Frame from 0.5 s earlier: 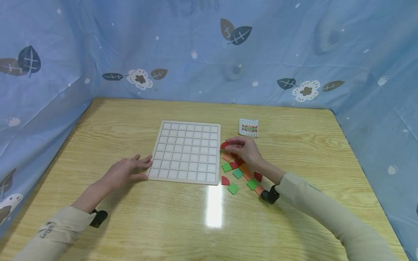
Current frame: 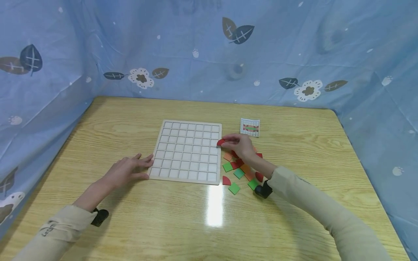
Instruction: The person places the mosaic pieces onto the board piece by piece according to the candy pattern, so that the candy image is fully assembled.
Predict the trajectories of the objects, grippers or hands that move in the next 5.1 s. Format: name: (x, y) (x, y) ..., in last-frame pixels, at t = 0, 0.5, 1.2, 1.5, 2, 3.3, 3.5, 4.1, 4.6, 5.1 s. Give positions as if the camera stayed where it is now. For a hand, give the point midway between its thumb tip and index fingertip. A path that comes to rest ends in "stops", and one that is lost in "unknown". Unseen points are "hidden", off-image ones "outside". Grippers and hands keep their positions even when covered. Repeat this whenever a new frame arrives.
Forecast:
right hand: (224, 142) (219, 142) (217, 143) (216, 143) (218, 143) (252, 146) (258, 148) stops

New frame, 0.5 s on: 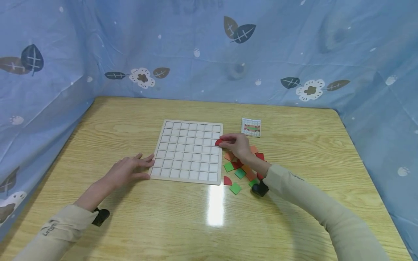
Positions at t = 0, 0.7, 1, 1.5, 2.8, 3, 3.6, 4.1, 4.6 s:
right hand: (221, 141) (218, 142) (217, 142) (220, 143) (253, 146) (260, 148) stops

